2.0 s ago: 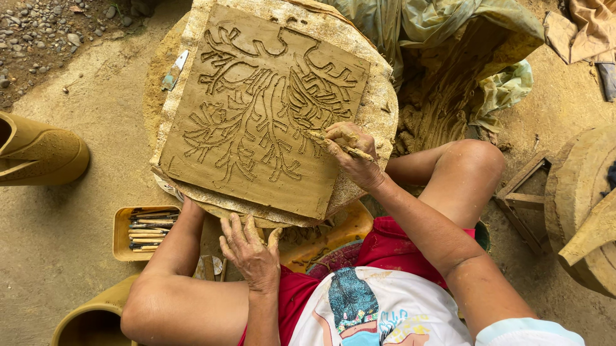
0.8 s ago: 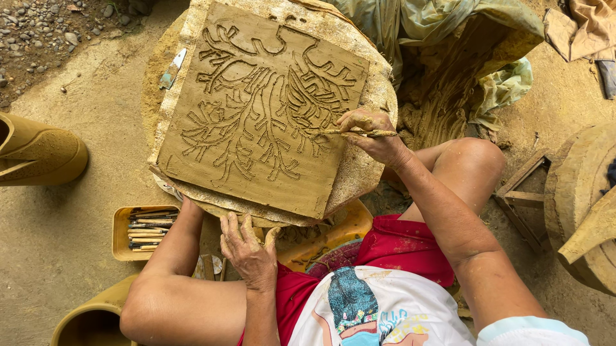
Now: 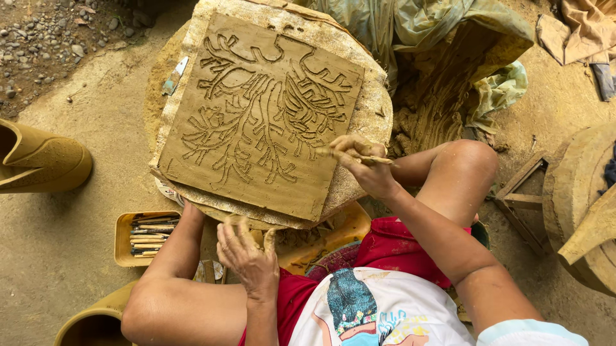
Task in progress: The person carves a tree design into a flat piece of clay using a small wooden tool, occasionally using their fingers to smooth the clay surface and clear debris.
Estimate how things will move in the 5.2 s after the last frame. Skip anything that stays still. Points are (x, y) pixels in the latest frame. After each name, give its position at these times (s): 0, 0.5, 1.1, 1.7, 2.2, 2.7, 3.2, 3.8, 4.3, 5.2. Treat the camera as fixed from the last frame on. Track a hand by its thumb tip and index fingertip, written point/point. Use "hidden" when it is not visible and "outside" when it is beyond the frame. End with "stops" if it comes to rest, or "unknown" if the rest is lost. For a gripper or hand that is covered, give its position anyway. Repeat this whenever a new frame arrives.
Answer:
small wooden carving tool: (356, 157) (337, 152) (349, 141) (355, 136) (355, 149) (345, 211) (358, 148) (358, 144) (365, 139) (358, 159)
left hand: (272, 230)/(245, 222) (274, 235)/(239, 216) (273, 235)/(239, 216) (273, 234)/(238, 215) (272, 233)/(237, 215) (285, 236)/(267, 223) (273, 233)/(244, 219) stops
right hand: (334, 156)/(331, 156) (325, 150)/(327, 146) (334, 145)/(337, 140) (342, 137)/(343, 135) (345, 148)/(345, 145) (328, 218)/(333, 215) (345, 153)/(343, 147) (346, 149)/(344, 143) (351, 142)/(350, 139) (348, 162)/(350, 156)

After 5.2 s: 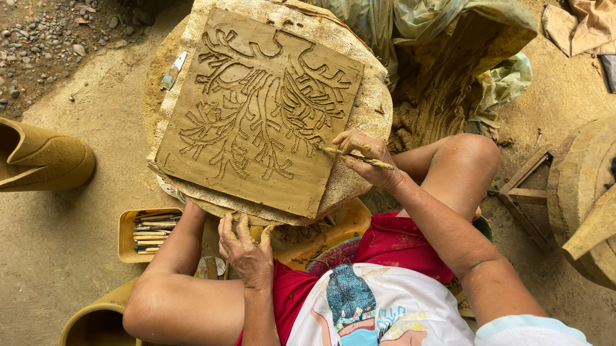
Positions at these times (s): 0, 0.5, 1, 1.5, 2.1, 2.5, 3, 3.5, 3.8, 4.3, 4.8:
small wooden carving tool: (356, 158) (349, 163) (356, 154) (357, 156) (362, 193) (379, 179) (363, 151) (367, 152) (377, 161) (347, 232) (366, 191)
left hand: (270, 230)/(243, 215) (274, 231)/(249, 218) (270, 231)/(258, 218) (277, 231)/(264, 217) (290, 230)/(281, 225) (291, 235)/(280, 235) (285, 235)/(266, 220) (283, 234)/(265, 221) (288, 233)/(268, 227) (311, 242)/(307, 238) (297, 234)/(282, 227)
right hand: (346, 161)/(348, 155) (343, 155)/(346, 157) (349, 151)/(352, 150) (350, 147)/(353, 152) (340, 183)/(343, 189) (347, 180)/(347, 185) (349, 148)/(352, 145) (356, 150)/(358, 147) (355, 155)/(357, 158) (333, 242)/(331, 236) (339, 201)/(335, 203)

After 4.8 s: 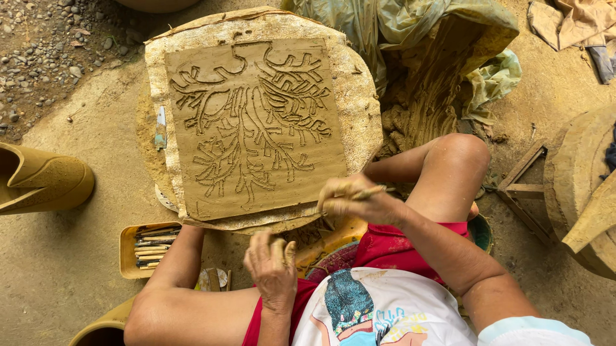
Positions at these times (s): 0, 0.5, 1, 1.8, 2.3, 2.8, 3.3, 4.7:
small wooden carving tool: (353, 197) (307, 125) (278, 107) (277, 107) (285, 119) (293, 127) (291, 136) (295, 129)
left hand: (291, 242)/(277, 235) (295, 249)/(267, 229) (297, 249)/(270, 228) (295, 249)/(268, 228) (294, 248)/(267, 228) (294, 248)/(267, 228) (293, 247)/(266, 228) (286, 244)/(269, 234)
right hand: (328, 208)/(324, 210) (293, 118)/(289, 119) (268, 103)/(268, 102) (270, 102)/(270, 103) (277, 116)/(277, 114) (283, 122)/(284, 122) (281, 134)/(282, 131) (282, 124)/(287, 126)

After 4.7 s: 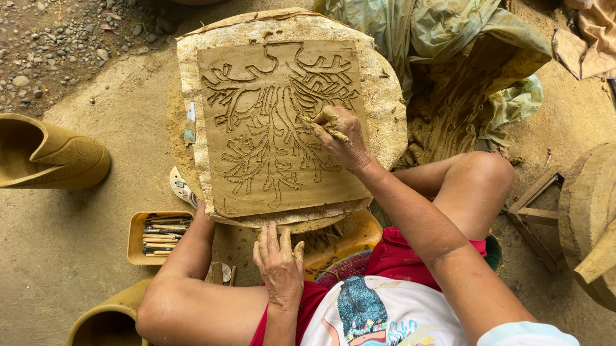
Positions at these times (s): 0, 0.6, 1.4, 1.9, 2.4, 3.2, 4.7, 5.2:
small wooden carving tool: (326, 130) (337, 122) (353, 179) (336, 137) (326, 133) (324, 139) (343, 131) (334, 130)
left hand: (300, 243)/(285, 231) (299, 244)/(284, 231) (298, 247)/(278, 233) (305, 246)/(288, 233) (312, 247)/(296, 226) (322, 248)/(306, 225) (315, 246)/(304, 228) (316, 247)/(304, 229)
right hand: (314, 123)/(319, 125) (323, 112)/(323, 117) (315, 183)/(317, 184) (322, 133)/(321, 136) (315, 125)/(319, 127) (315, 131)/(317, 133) (329, 125)/(329, 124) (324, 127)/(325, 126)

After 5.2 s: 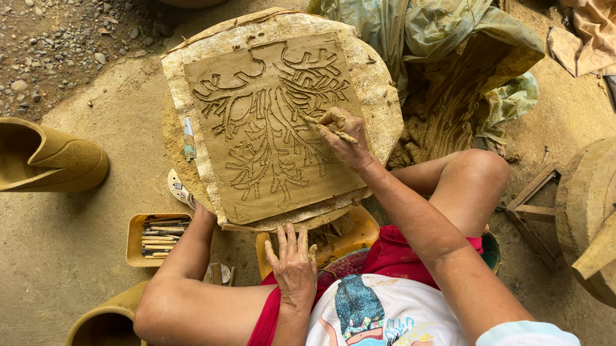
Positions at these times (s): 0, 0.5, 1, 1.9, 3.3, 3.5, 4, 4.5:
small wooden carving tool: (331, 130) (347, 128) (337, 145) (347, 143) (378, 171) (358, 153) (348, 147) (340, 140)
right hand: (320, 126)/(322, 125) (336, 128)/(337, 126) (332, 135)/(334, 139) (339, 135)/(341, 138) (350, 168)/(354, 175) (347, 142)/(350, 145) (338, 138)/(340, 137) (332, 135)/(332, 133)

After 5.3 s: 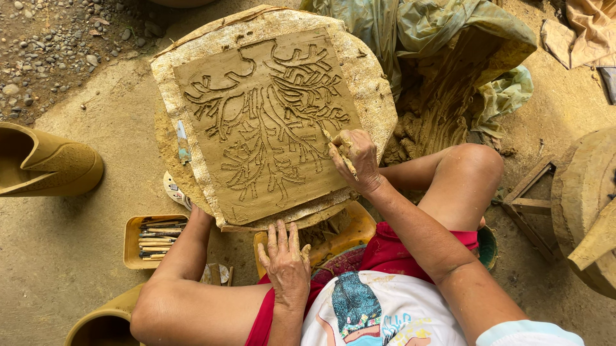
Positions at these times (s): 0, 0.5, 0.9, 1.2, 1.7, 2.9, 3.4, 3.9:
small wooden carving tool: (340, 154) (350, 147) (344, 143) (345, 152) (355, 153) (361, 150) (350, 147) (353, 153)
right hand: (333, 144)/(335, 145) (343, 137)/(344, 140) (335, 135)/(338, 135) (340, 144)/(343, 144) (344, 145)/(346, 145) (355, 147)/(356, 145) (340, 143)/(343, 140) (345, 149)/(349, 149)

